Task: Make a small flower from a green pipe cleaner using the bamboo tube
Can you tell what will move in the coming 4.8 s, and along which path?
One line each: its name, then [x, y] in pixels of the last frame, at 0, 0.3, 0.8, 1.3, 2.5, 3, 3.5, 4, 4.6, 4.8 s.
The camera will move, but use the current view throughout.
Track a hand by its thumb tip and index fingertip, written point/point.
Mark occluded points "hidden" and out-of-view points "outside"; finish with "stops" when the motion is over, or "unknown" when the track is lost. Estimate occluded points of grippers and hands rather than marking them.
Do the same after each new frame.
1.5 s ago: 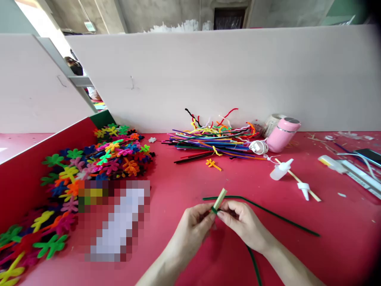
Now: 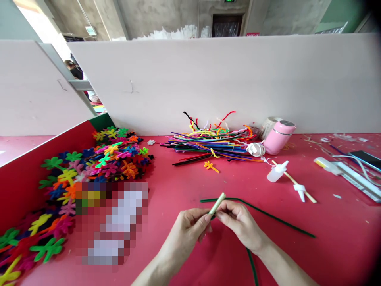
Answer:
pale bamboo tube: [215, 207] [214, 207] [212, 207] [212, 207] [214, 210] [215, 209] [218, 208] [217, 214] [222, 205] [223, 201]
dark green pipe cleaner: [249, 253] [248, 257] [245, 260] [223, 226] [217, 233] [216, 232] [215, 230] [247, 267] [246, 256] [246, 252]
left hand: [212, 214]/[218, 224] [211, 214]/[214, 224] [210, 212]/[212, 224] [211, 211]/[211, 227] [213, 215]/[213, 229] [212, 215]/[216, 222] [211, 216]/[212, 231] [210, 224]/[216, 235] [215, 214]/[223, 220] [218, 210]/[224, 217]
right hand: [216, 212]/[215, 219] [215, 217]/[217, 224] [214, 216]/[212, 216] [209, 225]/[207, 231] [214, 216]/[213, 224] [216, 214]/[213, 221] [216, 212]/[218, 223] [215, 216]/[222, 230] [220, 207]/[226, 222] [221, 204]/[224, 216]

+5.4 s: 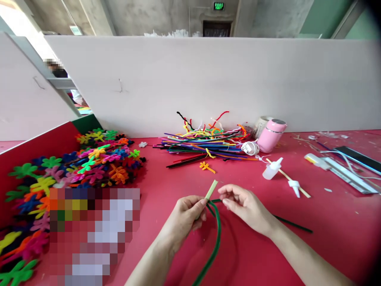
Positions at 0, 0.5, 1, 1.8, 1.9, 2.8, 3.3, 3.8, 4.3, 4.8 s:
pale bamboo tube: [209, 195] [207, 194] [206, 195] [229, 227] [231, 235] [212, 196] [202, 190] [201, 191] [208, 199] [206, 197]
dark green pipe cleaner: [217, 242] [246, 221] [247, 215] [216, 182] [211, 189] [234, 196] [253, 206] [253, 207] [243, 198] [233, 202]
small orange pipe cleaner flower: [205, 167] [205, 167] [205, 167] [205, 167] [205, 167] [205, 167] [205, 167] [205, 167] [234, 165] [235, 162]
left hand: [208, 198]/[207, 215] [209, 199]/[209, 209] [208, 197]/[208, 209] [219, 234]/[220, 238] [223, 240]/[224, 248] [217, 207]/[217, 202] [207, 197]/[208, 197] [207, 198]/[208, 203] [210, 205]/[214, 207] [206, 203]/[211, 204]
right hand: [225, 199]/[219, 194] [220, 205]/[211, 202] [223, 202]/[218, 202] [220, 210]/[228, 220] [217, 212]/[230, 220] [223, 198]/[226, 205] [225, 197]/[218, 195] [237, 177]/[231, 169] [236, 166]/[233, 164] [233, 179]/[228, 171]

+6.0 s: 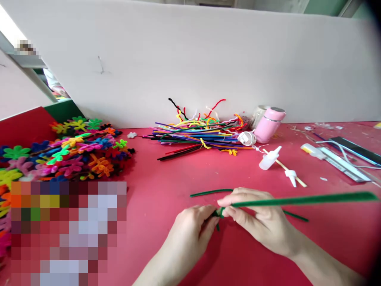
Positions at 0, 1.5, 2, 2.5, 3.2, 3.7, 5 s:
pale bamboo tube: [221, 212] [206, 189] [205, 190] [217, 212] [229, 219] [213, 195] [225, 194]
dark green pipe cleaner: [274, 203] [235, 187] [254, 205] [230, 197] [229, 209] [236, 200] [247, 209]
left hand: [215, 218]/[220, 226] [213, 199]/[214, 191] [208, 201]/[209, 194] [214, 220]/[224, 218] [224, 226]/[230, 228] [215, 204]/[217, 191] [218, 208]/[227, 207]
right hand: [227, 210]/[218, 207] [226, 194]/[224, 192] [227, 206]/[222, 203] [225, 209]/[219, 209] [227, 199]/[228, 199] [225, 198]/[231, 204] [227, 201]/[225, 205]

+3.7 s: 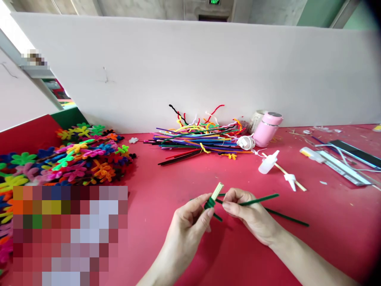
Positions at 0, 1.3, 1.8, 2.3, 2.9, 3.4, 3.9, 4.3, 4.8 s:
pale bamboo tube: [213, 199] [224, 199] [218, 201] [217, 197] [220, 198] [214, 188] [216, 196] [221, 202] [239, 227]
dark green pipe cleaner: [235, 204] [246, 214] [230, 207] [230, 205] [244, 209] [245, 194] [244, 202] [237, 211] [234, 211]
left hand: [215, 209]/[216, 196] [217, 212]/[226, 212] [215, 215]/[224, 206] [213, 211]/[223, 204] [221, 208]/[229, 204] [216, 196]/[220, 191] [217, 202]/[222, 196] [220, 210]/[228, 204] [225, 234]/[234, 244]

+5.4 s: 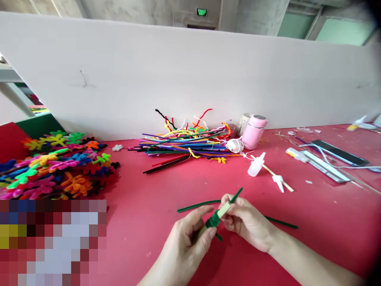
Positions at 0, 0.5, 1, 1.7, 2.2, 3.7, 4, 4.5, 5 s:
pale bamboo tube: [215, 218] [204, 203] [205, 208] [211, 219] [215, 216] [208, 209] [203, 205] [218, 236] [224, 231]
dark green pipe cleaner: [216, 218] [221, 210] [215, 220] [226, 231] [229, 229] [220, 221] [216, 217] [223, 227] [224, 230]
left hand: [215, 228]/[218, 210] [209, 212]/[209, 202] [208, 220]/[213, 211] [210, 233]/[219, 215] [209, 229]/[216, 232] [209, 223]/[215, 207] [203, 218]/[208, 203] [211, 242]/[226, 234] [218, 243]/[222, 218]
right hand: [222, 206]/[227, 208] [220, 213]/[218, 211] [224, 222]/[214, 220] [216, 216]/[217, 224] [219, 212]/[221, 222] [218, 211]/[213, 216] [218, 224]/[210, 216] [219, 223]/[216, 224] [223, 209]/[226, 210]

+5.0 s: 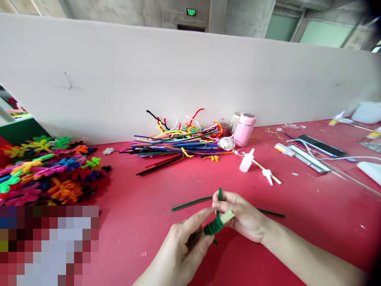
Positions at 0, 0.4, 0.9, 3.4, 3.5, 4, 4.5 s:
pale bamboo tube: [216, 225] [199, 204] [200, 204] [200, 220] [198, 220] [202, 221] [201, 222]
dark green pipe cleaner: [215, 224] [198, 206] [203, 207] [201, 221] [200, 220] [202, 224] [201, 225]
left hand: [210, 236]/[214, 213] [201, 215]/[201, 197] [193, 220]/[200, 199] [197, 222]/[200, 216] [199, 224]/[200, 213] [197, 225]/[199, 218] unknown
right hand: [214, 204]/[217, 205] [211, 205]/[211, 208] [215, 201]/[208, 211] [201, 219]/[200, 228] [202, 217]/[201, 225] [201, 223]/[204, 232] [200, 222]/[204, 231]

